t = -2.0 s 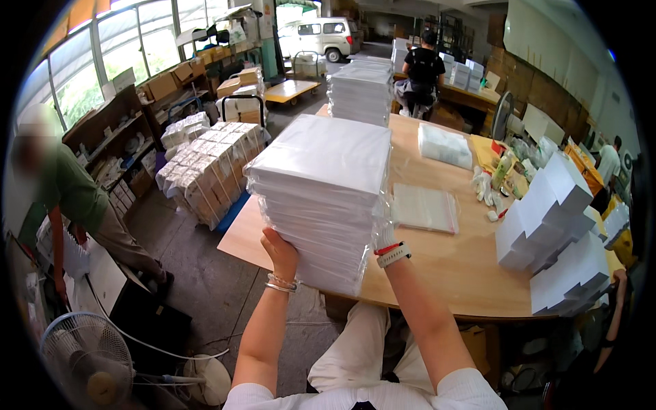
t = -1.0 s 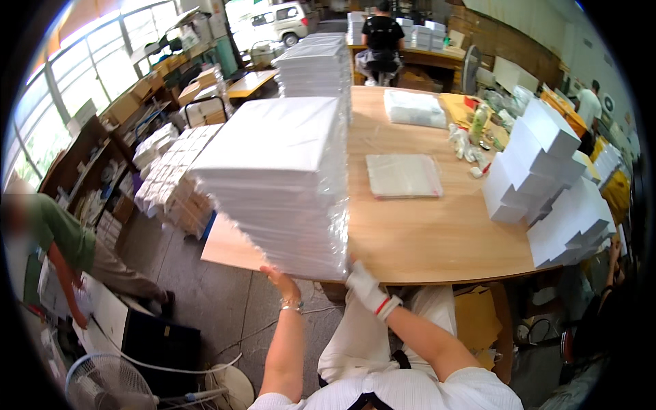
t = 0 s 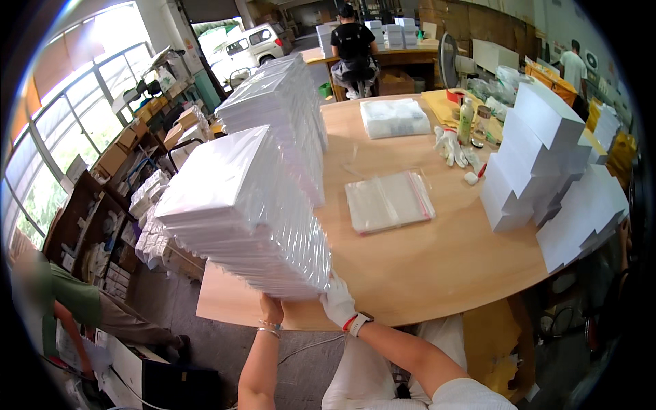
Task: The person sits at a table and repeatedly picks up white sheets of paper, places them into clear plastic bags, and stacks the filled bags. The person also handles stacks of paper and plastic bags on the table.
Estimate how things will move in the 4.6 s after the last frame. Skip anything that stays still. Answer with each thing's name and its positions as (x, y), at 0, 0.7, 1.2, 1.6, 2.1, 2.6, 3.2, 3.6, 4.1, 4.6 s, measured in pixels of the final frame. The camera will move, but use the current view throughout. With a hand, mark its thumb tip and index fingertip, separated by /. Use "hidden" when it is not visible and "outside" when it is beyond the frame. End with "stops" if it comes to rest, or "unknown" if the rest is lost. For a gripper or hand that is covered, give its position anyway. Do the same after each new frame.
stack of bagged white paper: (254, 217) (259, 183) (261, 179) (263, 176) (254, 172) (267, 168) (261, 178) stops
tall staggered stack of white paper: (530, 159) (530, 159) (530, 159) (530, 159) (530, 159) (530, 159) (530, 159) (528, 160) (525, 157) (547, 182)
left hand: (263, 284)/(271, 276) (262, 240)/(270, 234) (255, 231)/(268, 227) (254, 244)/(271, 232) (243, 215)/(256, 208) (223, 192)/(233, 185) (210, 228)/(217, 219) (451, 210)/(451, 203) (474, 205)/(475, 189) (481, 241)/(482, 219)
right hand: (322, 295)/(331, 272) (319, 242)/(324, 228) (322, 208)/(322, 212) (321, 239)/(323, 229) (313, 196)/(314, 194) (314, 155)/(304, 154) (416, 212)/(410, 208) (524, 231)/(529, 225) (520, 228)/(521, 228) (527, 258)/(527, 255)

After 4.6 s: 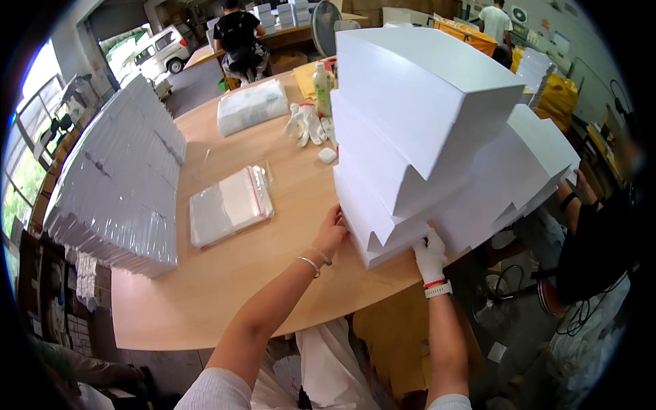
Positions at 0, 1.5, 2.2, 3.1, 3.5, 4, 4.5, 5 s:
tall staggered stack of white paper: (415, 143) (431, 197) stops
bunch of clear plastic bags: (231, 205) (228, 205) (221, 203) (252, 279) (248, 279) (251, 274) stops
square bundle of white sheets: hidden hidden hidden hidden hidden (458, 91) (472, 93) (490, 105)
left hand: (346, 230)/(345, 203) (254, 212)/(254, 212) (237, 192)/(237, 192) (243, 300)/(243, 295) (255, 303)/(249, 295) (254, 296)/(251, 293) (257, 302)/(256, 290) (238, 329)/(232, 317)
right hand: (419, 239)/(421, 235) (368, 332)/(365, 325) (305, 223)/(290, 232) (265, 313)/(269, 307) (265, 322)/(264, 322) (378, 363)/(378, 353) (546, 216)/(552, 169) (564, 208)/(570, 173)

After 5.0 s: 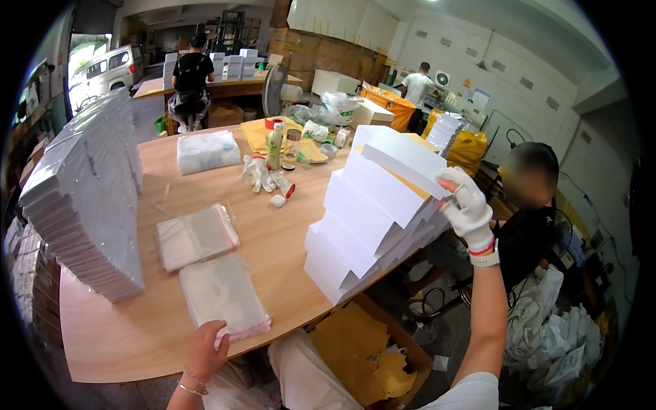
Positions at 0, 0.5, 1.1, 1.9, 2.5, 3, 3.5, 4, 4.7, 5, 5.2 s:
square bundle of white sheets: (408, 161) (430, 180) (488, 180) (279, 350) (273, 348) (274, 344) (274, 332) (272, 329) (281, 342) (274, 350) (263, 352)
clear plastic bag: hidden hidden hidden (224, 295) (226, 295) (224, 296) (222, 296) (226, 301) (249, 321) (246, 327) (247, 335)
left hand: (230, 337)/(225, 324) (223, 332)/(220, 324) (282, 317)/(279, 314) (231, 328)/(227, 328) (233, 323)/(232, 320) (229, 320)/(228, 318) (230, 328)/(229, 322) (226, 325)/(233, 331) (252, 352)/(248, 345) (273, 359)/(270, 353) (275, 363)/(274, 357)
right hand: (448, 200)/(446, 183) (484, 208)/(466, 203) (522, 213)/(514, 192) (310, 352)/(304, 338) (298, 344)/(295, 339) (300, 335)/(295, 334) (301, 328)/(295, 325) (300, 328)/(297, 327) (304, 354)/(302, 348) (301, 358)/(299, 357) (290, 360)/(290, 357)

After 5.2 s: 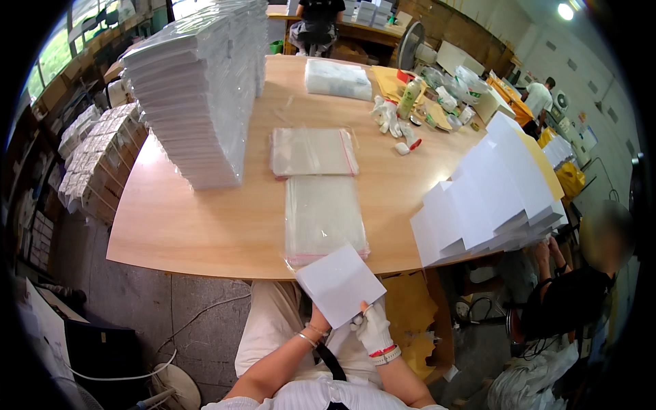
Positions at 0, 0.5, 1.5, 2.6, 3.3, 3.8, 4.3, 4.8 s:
square bundle of white sheets: (341, 286) (353, 280) (344, 247) (345, 247) (340, 248) (343, 245) (225, 248) (221, 243)
clear plastic bag: (328, 264) (349, 269) (344, 252) (346, 251) (340, 248) (343, 246) (225, 250) (221, 244)
left hand: (339, 301)/(340, 295) (348, 311)/(353, 303) (322, 302)/(324, 295) (309, 300)/(317, 294) (302, 262)/(300, 260) (316, 262)/(311, 258) (207, 263)/(197, 244) (238, 263)/(225, 239)
right hand: (363, 304)/(364, 301) (367, 301)/(366, 294) (361, 305)/(358, 307) (379, 289)/(378, 285) (376, 260)/(381, 264) (376, 267)/(375, 278) (245, 273)/(253, 283) (513, 245)/(516, 238)

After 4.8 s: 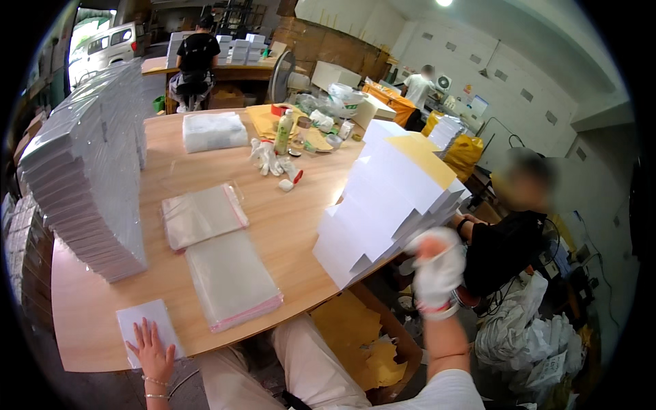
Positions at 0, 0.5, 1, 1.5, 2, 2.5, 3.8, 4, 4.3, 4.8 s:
yellow paper sheet: (422, 159) (417, 152) (351, 329) (357, 330) (357, 330) (357, 330) hidden hidden hidden hidden
square bundle of white sheets: hidden hidden (414, 163) (413, 167) (412, 163) (408, 179) (442, 211) (395, 285) (309, 321) (277, 308)
yellow paper sheet: hidden hidden hidden hidden hidden hidden (395, 281) (355, 341) hidden hidden
left hand: (171, 346)/(151, 326) (179, 356)/(160, 334) (183, 383)/(173, 367) (218, 373)/(215, 358) (218, 383)/(215, 369) (415, 215)/(423, 218) (361, 305)/(358, 301) (301, 322)/(298, 311) (226, 302)/(224, 298) (219, 294)/(211, 291)
right hand: (413, 248)/(413, 241) (435, 172)/(439, 172) (388, 316)/(391, 316) (443, 202)/(452, 187) (452, 205)/(457, 187) (446, 232)/(455, 213) (480, 252)/(483, 234) (438, 308)/(436, 286) (346, 330)/(332, 319) (301, 313)/(298, 314)

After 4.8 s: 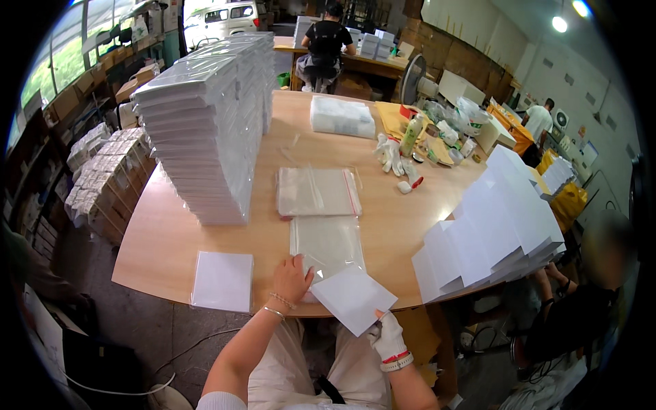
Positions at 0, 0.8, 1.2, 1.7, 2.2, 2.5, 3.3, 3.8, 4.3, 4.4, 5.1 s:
square bundle of white sheets: (354, 299) (361, 311) (356, 308) (349, 304) (340, 292) (336, 290) (327, 293) (326, 290) (326, 281) (326, 285) (329, 288)
clear plastic bag: (328, 256) (345, 286) (351, 297) (347, 305) (341, 295) (339, 296) (331, 299) (331, 296) (332, 288) (332, 291) (333, 294)
left hand: (309, 268)/(301, 263) (336, 316)/(336, 311) (345, 339)/(347, 335) (343, 343)/(343, 342) (334, 338)/(331, 332) (336, 338)/(339, 340) (322, 343)/(323, 338) (311, 330)/(312, 330) (308, 318)/(312, 323) (311, 321)/(312, 325) (300, 337)/(313, 340)
right hand: (378, 311)/(375, 310) (376, 335)/(373, 333) (364, 337)/(362, 335) (360, 329)/(358, 327) (364, 324)/(358, 320) (360, 326)/(354, 321) (351, 342)/(345, 345) (376, 315)/(376, 315) (368, 315)/(372, 322) (375, 319)/(376, 324) (312, 348)/(316, 345)

